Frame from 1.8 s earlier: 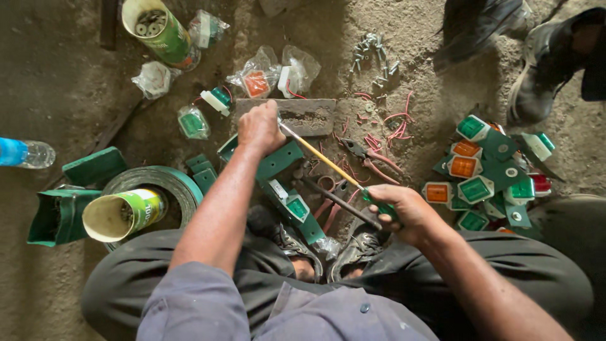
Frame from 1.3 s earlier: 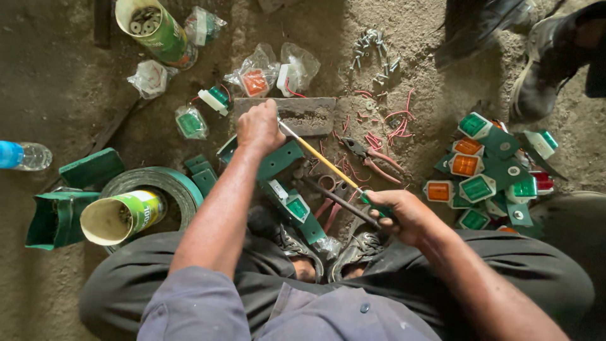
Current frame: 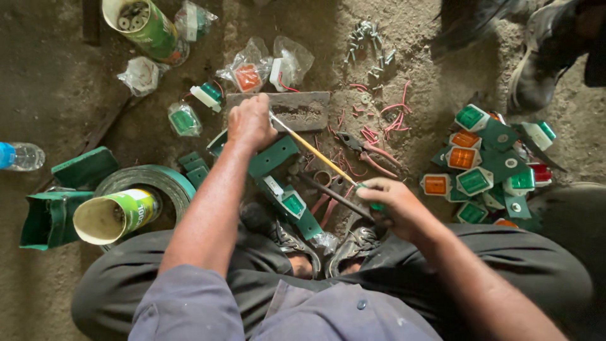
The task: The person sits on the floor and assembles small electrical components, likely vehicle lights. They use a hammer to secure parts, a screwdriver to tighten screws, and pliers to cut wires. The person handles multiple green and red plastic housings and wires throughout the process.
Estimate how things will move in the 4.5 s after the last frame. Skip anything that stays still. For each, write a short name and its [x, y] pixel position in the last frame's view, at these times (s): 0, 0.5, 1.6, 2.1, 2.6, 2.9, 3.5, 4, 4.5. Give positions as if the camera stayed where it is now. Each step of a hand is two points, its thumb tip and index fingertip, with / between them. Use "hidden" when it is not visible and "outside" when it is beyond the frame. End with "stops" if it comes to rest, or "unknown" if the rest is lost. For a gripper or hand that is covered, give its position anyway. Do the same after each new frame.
yellow-shaft screwdriver with green handle: [331, 165] [330, 165] [334, 167] [331, 164] [331, 158] [330, 158] [327, 183] [335, 185] [327, 178]
red marker light on green bracket: [261, 145] [260, 143] [264, 147] [262, 146] [262, 146] [262, 144] [264, 160] [270, 170] [274, 164]
left hand: [272, 121]/[264, 105] [271, 120]/[263, 102] [271, 121]/[265, 104] [270, 122]/[261, 105] [272, 121]/[257, 105] [272, 123]/[258, 106] [269, 167]/[262, 145] [278, 167]/[277, 161] [283, 169]/[279, 163]
right hand: [365, 190]/[362, 184] [359, 193]/[351, 186] [367, 183]/[355, 176] [363, 187]/[358, 187] [362, 190]/[368, 174] [360, 189]/[365, 175] [363, 209]/[364, 192] stops

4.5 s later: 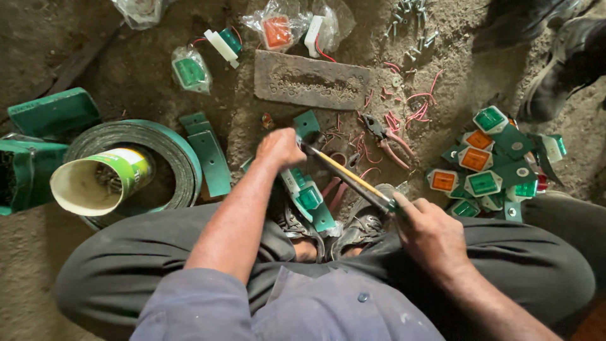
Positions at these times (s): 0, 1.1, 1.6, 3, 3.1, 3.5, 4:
right hand: [396, 219]/[396, 194] [403, 207]/[401, 188] [390, 204]/[399, 200] [392, 194]/[390, 211] [392, 196]/[391, 216] [391, 203]/[400, 188] [389, 195]/[387, 186]

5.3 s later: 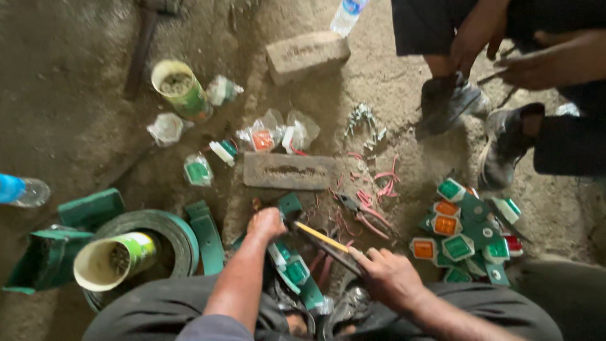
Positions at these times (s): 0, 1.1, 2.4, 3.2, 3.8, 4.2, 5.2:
yellow-shaft screwdriver with green handle: [341, 247] [335, 247] [333, 251] [341, 246] [325, 248] [347, 248] [348, 278]
red marker light on green bracket: [275, 221] [273, 215] [273, 213] [274, 213] [265, 211] [269, 192] [308, 210]
left hand: [282, 227]/[276, 220] [282, 221]/[276, 216] [281, 218]/[278, 216] [282, 219]/[277, 216] [270, 213]/[266, 204] [269, 179]/[280, 156] [307, 201]/[311, 182]
right hand: [360, 271]/[353, 252] [356, 261]/[351, 253] [350, 270]/[350, 266] [355, 257]/[354, 253] [344, 273]/[347, 269] [359, 266]/[361, 241] [321, 195]/[318, 200]

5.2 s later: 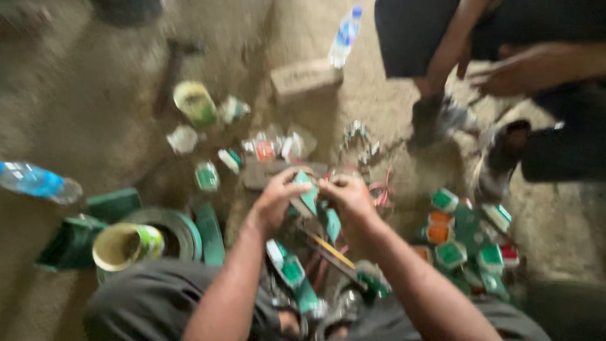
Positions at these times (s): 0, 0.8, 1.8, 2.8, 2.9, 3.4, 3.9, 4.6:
yellow-shaft screwdriver with green handle: [343, 260] hidden [334, 242] [367, 228] [367, 228] [348, 214] stops
red marker light on green bracket: [308, 197] [284, 206] [284, 215] [291, 214] [290, 213] [288, 209] stops
pink-handled cutting pliers: [319, 264] [319, 264] [319, 264] [319, 264] [319, 264] [319, 264] [331, 252] [332, 222]
small metal hammer: [329, 258] [329, 258] [331, 242] [356, 218] [356, 218] [334, 208] stops
left hand: [306, 187]/[311, 175] [281, 208]/[279, 192] [281, 207]/[284, 208] [290, 208]/[289, 210] [290, 209]/[289, 209] [291, 205]/[291, 207] stops
right hand: [319, 185]/[318, 190] [301, 203]/[303, 206] [332, 253]/[338, 251] [364, 242]/[364, 245] [365, 242]/[366, 243] [361, 230]/[366, 226] [321, 252]/[342, 258] [334, 236]/[336, 216]

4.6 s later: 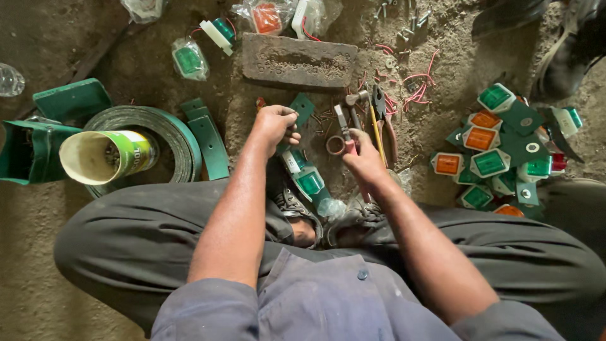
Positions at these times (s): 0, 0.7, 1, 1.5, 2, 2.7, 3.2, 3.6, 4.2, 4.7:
pink-handled cutting pliers: [350, 145] [325, 138] [318, 136] [315, 135] [316, 136] [305, 149] [330, 127] [317, 126] [313, 132] [313, 133]
left hand: [296, 115]/[298, 116] [298, 115]/[300, 117] [298, 117]/[301, 118] [294, 126]/[297, 127] [293, 125]/[296, 126] [279, 116]/[279, 121] [283, 120]/[281, 111] [284, 112]/[287, 111] [289, 119]/[294, 119] [288, 118]/[292, 119]
right hand: [349, 156]/[352, 131] [326, 173]/[320, 162] [329, 163]/[317, 138] [328, 158]/[323, 140] [328, 158]/[320, 140] [313, 166]/[303, 158] [331, 160]/[323, 153] [330, 159]/[322, 145] [330, 154]/[311, 133] [327, 155]/[318, 130]

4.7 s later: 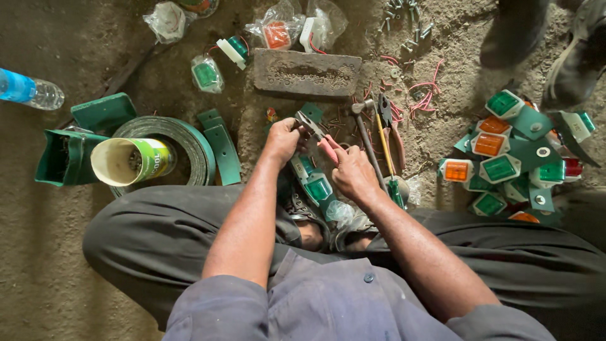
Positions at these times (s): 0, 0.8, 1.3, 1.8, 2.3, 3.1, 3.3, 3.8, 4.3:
pink-handled cutting pliers: [324, 141] [320, 140] [308, 157] [370, 124] [371, 125] [361, 132] [357, 130] [347, 133] [340, 133]
green marker light on green bracket: [302, 168] [302, 168] [302, 168] [302, 168] [320, 174] [312, 125] [309, 124] [308, 125] [302, 118]
left hand: [302, 128]/[306, 129] [300, 125]/[300, 126] [283, 128]/[283, 130] [299, 149]/[311, 147] [307, 163]/[303, 158] [312, 119]/[311, 119] [313, 120]/[313, 120] [319, 129]/[322, 125] [314, 133]/[319, 129]
right hand: [338, 163]/[330, 139] [334, 162]/[333, 148] [318, 176]/[305, 169] [382, 159]/[377, 156] [374, 157]/[373, 158] [371, 160]/[362, 150] [377, 161]/[359, 137] [364, 159]/[343, 135] [363, 158]/[349, 132]

